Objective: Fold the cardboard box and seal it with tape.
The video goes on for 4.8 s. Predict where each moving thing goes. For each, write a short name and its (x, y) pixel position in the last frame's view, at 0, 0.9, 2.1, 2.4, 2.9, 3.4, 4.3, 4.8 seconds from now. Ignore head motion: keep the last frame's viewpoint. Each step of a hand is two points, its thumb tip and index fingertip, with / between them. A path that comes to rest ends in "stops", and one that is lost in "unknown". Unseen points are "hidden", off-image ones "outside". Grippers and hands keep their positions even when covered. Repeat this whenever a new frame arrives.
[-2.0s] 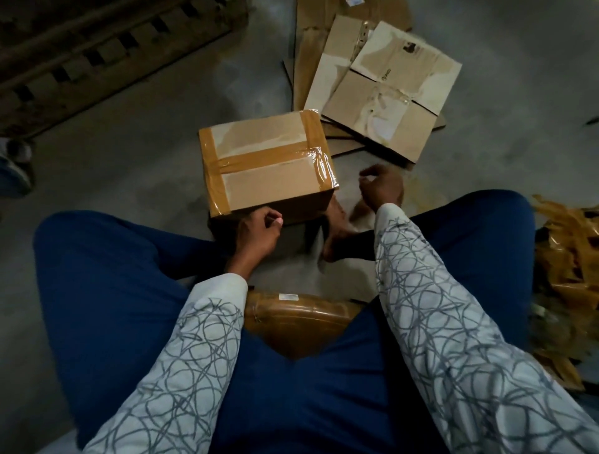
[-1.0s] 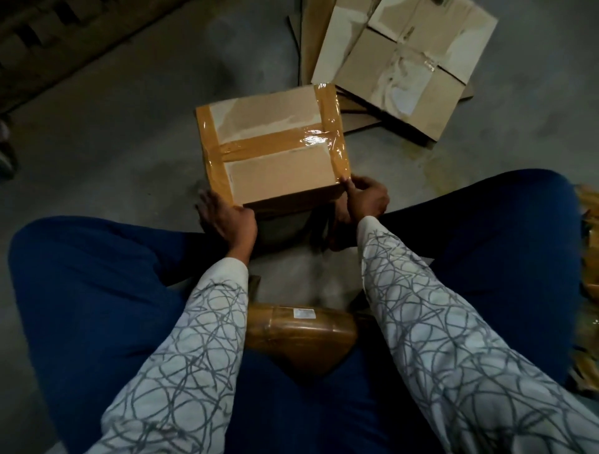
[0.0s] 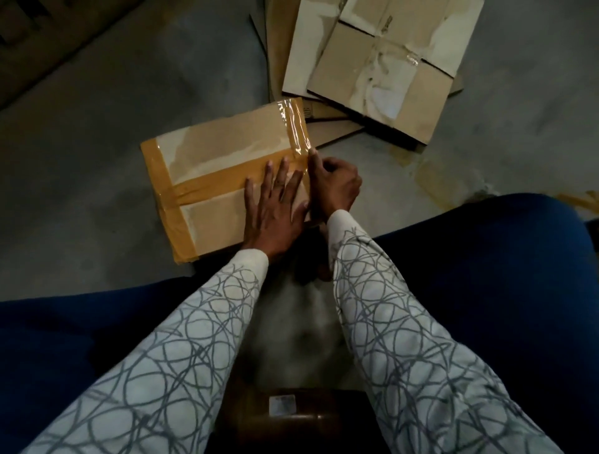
cardboard box with brown-taped edges: (229, 180) (227, 174) (211, 161) (102, 85) (199, 242) (204, 133) (193, 158) (201, 141)
left hand: (303, 202)/(295, 169) (183, 158)/(158, 135) (81, 185)/(136, 180) outside (47, 276)/(100, 277) (95, 210)/(125, 200) (178, 203)/(163, 187) (205, 180)/(194, 167)
right hand: (314, 151)/(314, 160) (280, 122)/(287, 111) (352, 144)/(332, 160) (446, 136)/(362, 146) (366, 205)/(319, 227) (351, 155)/(323, 149) (257, 193)/(255, 199) (237, 180)/(247, 155)

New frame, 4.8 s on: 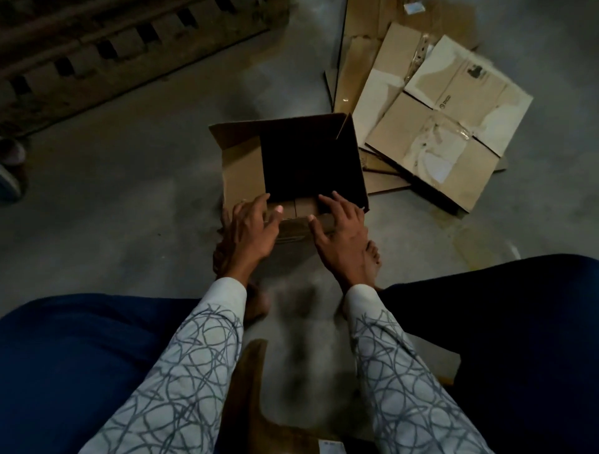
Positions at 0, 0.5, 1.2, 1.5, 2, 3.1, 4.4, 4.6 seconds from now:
cardboard box with brown-taped edges: (292, 176) (289, 177) (286, 180) (290, 180) (288, 174) (283, 189) (166, 115) (135, 104)
left hand: (278, 208)/(267, 194) (266, 220)/(266, 214) (292, 231)/(268, 231) (304, 159)/(285, 138) (285, 185)/(264, 187) (274, 216)/(251, 191) (173, 141)/(156, 114) (161, 128)/(146, 103)
right hand: (312, 215)/(324, 194) (330, 233)/(367, 197) (345, 231)/(349, 215) (350, 243)/(345, 221) (338, 235)/(331, 197) (310, 190)/(324, 154) (202, 143)/(186, 106) (174, 125)/(162, 97)

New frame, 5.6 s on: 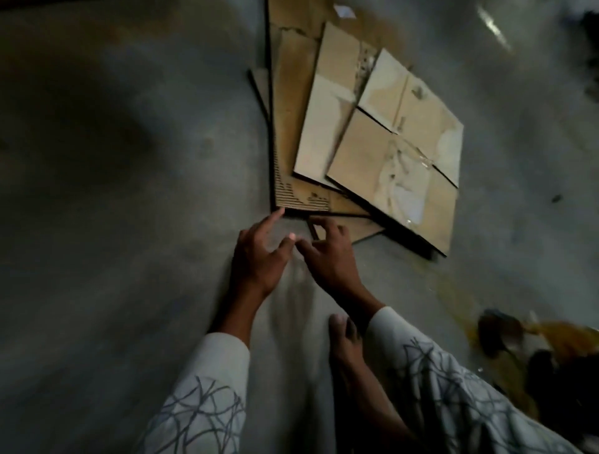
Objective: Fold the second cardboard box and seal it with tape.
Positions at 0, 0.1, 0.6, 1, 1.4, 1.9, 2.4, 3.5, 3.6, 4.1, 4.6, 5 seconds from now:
cardboard box with pale torn patches: (401, 150) (401, 150) (398, 155) (388, 196) (425, 253) outside outside outside outside outside outside outside
left hand: (295, 233)/(284, 206) (318, 240)/(308, 210) (353, 271)/(347, 257) (391, 230)/(353, 230) outside outside unknown
right hand: (293, 237)/(307, 221) (323, 238)/(333, 228) (392, 215)/(405, 193) (361, 304)/(358, 279) outside outside outside outside outside outside outside unknown

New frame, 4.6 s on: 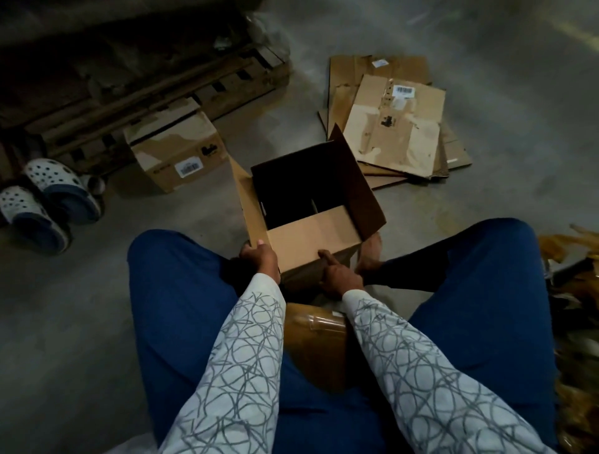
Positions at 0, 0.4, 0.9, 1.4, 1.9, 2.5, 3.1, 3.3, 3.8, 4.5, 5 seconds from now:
cardboard box with pale torn patches: (304, 211) (298, 209) (292, 199) (299, 204) (304, 216) (305, 212) (310, 219) stops
roll of brown packing tape: (495, 248) (495, 248) (495, 248) (495, 248) (495, 248) (495, 248) (495, 248) (495, 248) (495, 248) (475, 203) (387, 174)
small blue cutter blade: hidden hidden hidden hidden hidden hidden hidden hidden hidden (481, 187) (375, 144)
left hand: (259, 242)/(250, 243) (253, 236)/(257, 230) (268, 231)/(263, 228) (315, 253)/(313, 243) (318, 256)/(313, 240) (327, 254)/(322, 244) (552, 176)/(543, 170) (578, 198)/(548, 184) (484, 212)/(484, 199) (445, 203)/(448, 198) (370, 165)/(363, 136)
right hand: (322, 282)/(321, 260) (287, 209)/(289, 194) (277, 203)/(286, 191) (369, 216)/(393, 200) (322, 275)/(325, 250) (324, 263)/(328, 247) (527, 195)/(555, 173) (555, 219)/(592, 212) (481, 253)/(484, 251) (476, 220)/(477, 210) (414, 200)/(415, 197)

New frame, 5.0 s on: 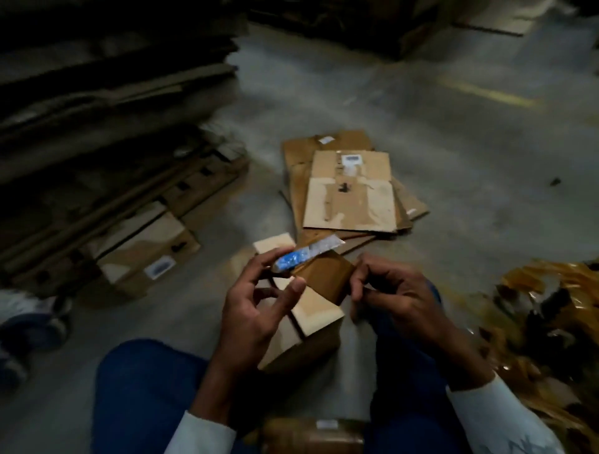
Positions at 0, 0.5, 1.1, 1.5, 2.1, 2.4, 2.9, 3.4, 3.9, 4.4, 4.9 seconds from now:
roll of brown packing tape: (326, 276) (295, 388) (283, 380) (284, 387) (318, 399) (337, 364) (325, 373) (278, 374) (258, 358) (249, 274) (244, 254)
small blue cutter blade: (304, 255) (280, 344) (255, 331) (255, 329) (300, 349) (301, 340) (283, 346) (267, 328) (251, 292) (246, 246) (243, 236)
left hand: (302, 279)/(293, 247) (276, 346)/(274, 345) (249, 331)/(248, 331) (252, 328)/(249, 325) (289, 346)/(299, 342) (283, 337)/(297, 353) (283, 351)/(287, 352) (258, 338)/(262, 334) (242, 300)/(245, 301) (244, 253)/(242, 254) (240, 239)/(239, 246)
right hand: (357, 298)/(355, 298) (304, 388)/(317, 355) (282, 384)/(290, 380) (291, 403)/(296, 389) (310, 361)/(308, 339) (317, 357)/(316, 336) (292, 387)/(286, 343) (302, 389)/(312, 328) (265, 367)/(275, 359) (254, 279)/(258, 276) (242, 267)/(252, 257)

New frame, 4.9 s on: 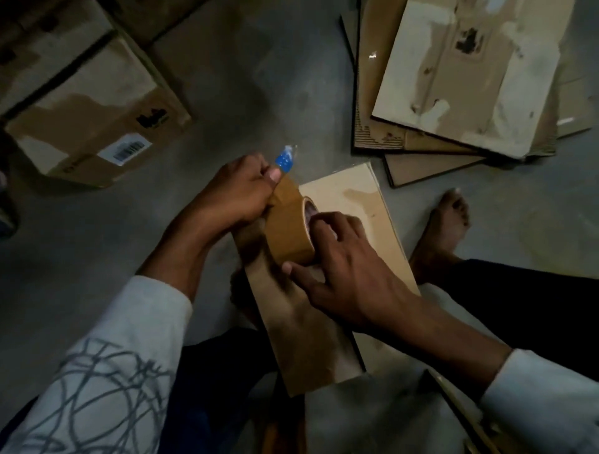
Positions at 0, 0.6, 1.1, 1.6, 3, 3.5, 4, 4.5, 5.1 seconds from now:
roll of brown packing tape: (292, 230) (308, 235) (315, 247) (310, 245) (323, 277) (355, 370) (382, 430) (377, 421) (372, 416)
small blue cutter blade: (285, 160) (314, 172) (307, 161) (311, 173) hidden hidden hidden hidden hidden
left hand: (277, 166)/(272, 180) (301, 174)/(296, 173) (297, 169)/(289, 167) (301, 176)/(296, 171) (281, 257)/(305, 193) (281, 256)/(305, 198) (282, 257)/(305, 201) (279, 255)/(302, 197) (346, 395)/(364, 337)
right hand: (285, 263)/(303, 222) (297, 258)/(329, 235) (318, 244)/(338, 245) (310, 244)/(327, 239) (323, 264)/(317, 269) (342, 358)/(364, 340) (370, 420)/(380, 399) (362, 399)/(368, 396) (364, 398)/(369, 391)

